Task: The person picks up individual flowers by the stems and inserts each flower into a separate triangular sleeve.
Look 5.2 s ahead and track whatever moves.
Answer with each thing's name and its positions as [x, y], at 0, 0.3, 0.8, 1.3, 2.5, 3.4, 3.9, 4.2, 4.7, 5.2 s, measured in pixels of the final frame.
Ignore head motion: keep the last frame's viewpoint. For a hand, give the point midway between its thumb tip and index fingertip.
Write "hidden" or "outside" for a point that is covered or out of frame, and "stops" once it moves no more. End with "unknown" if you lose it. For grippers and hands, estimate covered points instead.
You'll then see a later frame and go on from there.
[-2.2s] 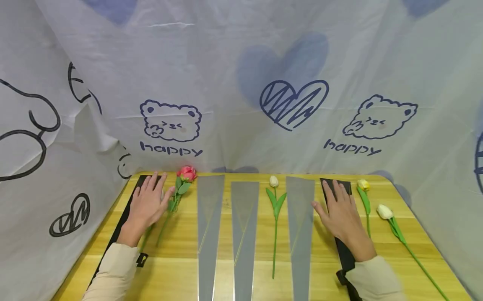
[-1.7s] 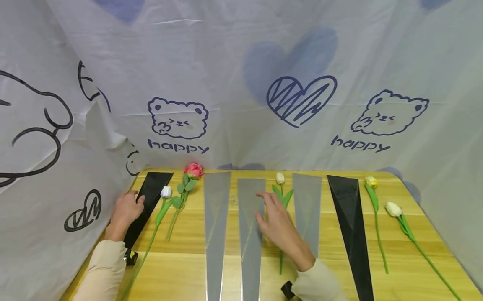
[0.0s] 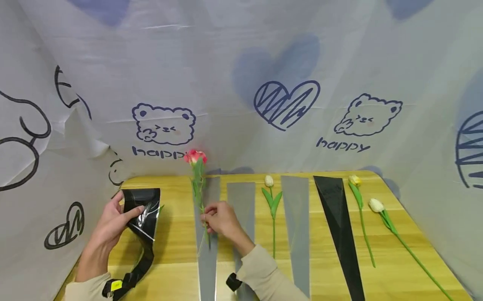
pink rose: [198, 182] [248, 168] [299, 155] [302, 154] [327, 161] [311, 187] [300, 178] [311, 181] [308, 188] [292, 195]
black triangular sleeve: [146, 231] [187, 223] [231, 223] [237, 224] [243, 231] [257, 225] [262, 230] [269, 234] [269, 230] [259, 235]
left hand: [145, 199] [178, 185] [221, 188] [233, 201] [253, 207] [263, 211] [260, 207] [264, 210] [265, 210] [270, 212]
right hand: [204, 213] [250, 198] [291, 186] [297, 183] [294, 182] [280, 193] [303, 183] [315, 175] [316, 174] [294, 185]

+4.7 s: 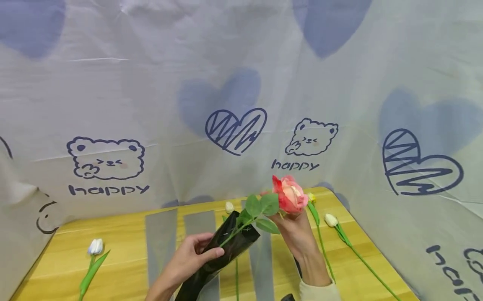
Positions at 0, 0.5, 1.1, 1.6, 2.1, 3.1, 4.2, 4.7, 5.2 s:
pink rose: [263, 209] [248, 217] [252, 214] [254, 223] [248, 225] [229, 209] [229, 226] [226, 233] [219, 240]
black triangular sleeve: [215, 261] [209, 270] [216, 247] [219, 253] [216, 256] [218, 251] [205, 264] [204, 268] [199, 271]
left hand: [223, 238] [228, 239] [225, 241] [231, 244] [227, 241] [228, 225] [223, 239] stops
right hand: [268, 193] [249, 207] [258, 207] [261, 213] [264, 214] [243, 209] [258, 201] [254, 208] [245, 216]

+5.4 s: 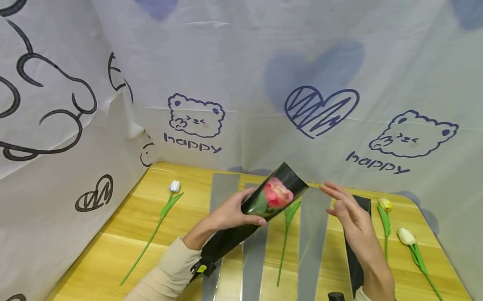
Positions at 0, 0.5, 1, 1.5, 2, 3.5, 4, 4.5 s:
pink rose: [263, 203] [197, 201] [192, 198] [211, 208] [190, 198] stops
black triangular sleeve: [235, 232] [185, 235] [177, 236] [196, 241] [176, 235] [179, 227] stops
clear gray triangular sleeve: [223, 196] [223, 196] [223, 196] [223, 196] [223, 196] [133, 236] [93, 210] [103, 205]
left hand: [261, 203] [202, 192] [191, 192] [208, 201] [190, 193] [115, 242] [82, 220] [90, 218]
right hand: [321, 192] [327, 193] [312, 199] [306, 201] [314, 203] [188, 177] unknown

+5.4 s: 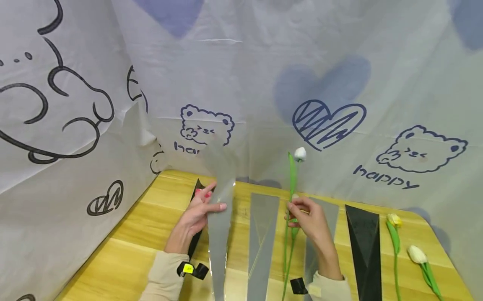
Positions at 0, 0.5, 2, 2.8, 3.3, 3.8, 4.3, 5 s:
blue-white tulip: [291, 201] [301, 207] [357, 191] [330, 191] [303, 202] [296, 205] [280, 208] [274, 222]
clear gray triangular sleeve: [220, 222] [226, 227] [233, 232] [237, 230] [242, 229] [248, 229] [254, 228] [257, 233]
left hand: [220, 192] [225, 196] [251, 209] [257, 211] [260, 214] [268, 217] [268, 214] [273, 216]
right hand: [283, 202] [293, 208] [337, 190] [311, 192] [289, 201] [285, 206] [296, 198] [293, 204]

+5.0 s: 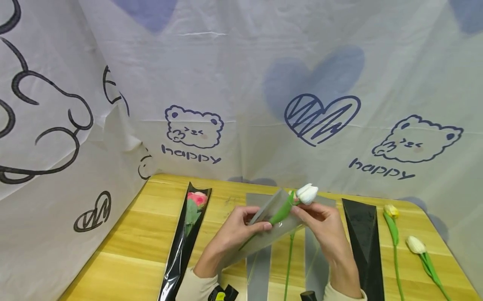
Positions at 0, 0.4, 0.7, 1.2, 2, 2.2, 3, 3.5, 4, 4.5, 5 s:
blue-white tulip: [270, 224] [275, 217] [268, 223] [260, 221] [260, 218] [256, 214] [225, 223] [225, 213] [221, 230] stops
clear gray triangular sleeve: [254, 239] [262, 227] [257, 232] [256, 233] [259, 223] [255, 222] [223, 239] [226, 243] [219, 234] stops
cream tulip: [292, 240] [292, 240] [292, 240] [292, 240] [292, 240] [292, 240] [292, 240] [292, 240] [293, 236] [294, 236] [310, 215]
clear gray triangular sleeve: [259, 264] [259, 264] [259, 264] [259, 264] [259, 264] [259, 264] [259, 264] [259, 264] [263, 246] [255, 244] [254, 239]
left hand: [269, 218] [263, 224] [263, 224] [256, 223] [253, 201] [250, 197] [223, 214] [230, 208] [258, 213] [255, 213] [260, 208]
right hand: [289, 204] [305, 197] [298, 206] [315, 194] [279, 197] [275, 196] [299, 209] [298, 217] [290, 235] [291, 238] [305, 220]

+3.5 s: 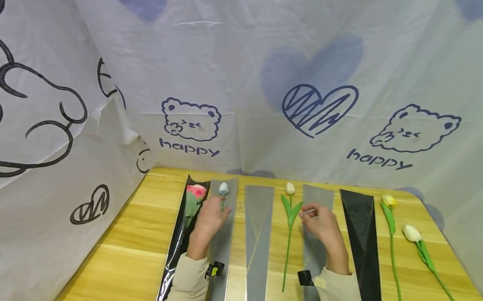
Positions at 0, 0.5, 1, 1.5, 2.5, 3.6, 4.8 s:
blue-white tulip: [223, 205] [219, 221] stops
clear gray triangular sleeve: [223, 234] [216, 225] stops
cream tulip: [291, 228] [291, 227] [292, 227] [308, 207] [321, 186] [359, 178] [303, 195]
clear gray triangular sleeve: [257, 238] [259, 237] [251, 235] [252, 231] [260, 230] [252, 234] [253, 225]
left hand: [229, 201] [257, 206] [254, 206] [259, 201] [260, 195] [269, 203] [275, 205]
right hand: [296, 209] [288, 227] [289, 229] [303, 211] [312, 191] [337, 182] [292, 198]

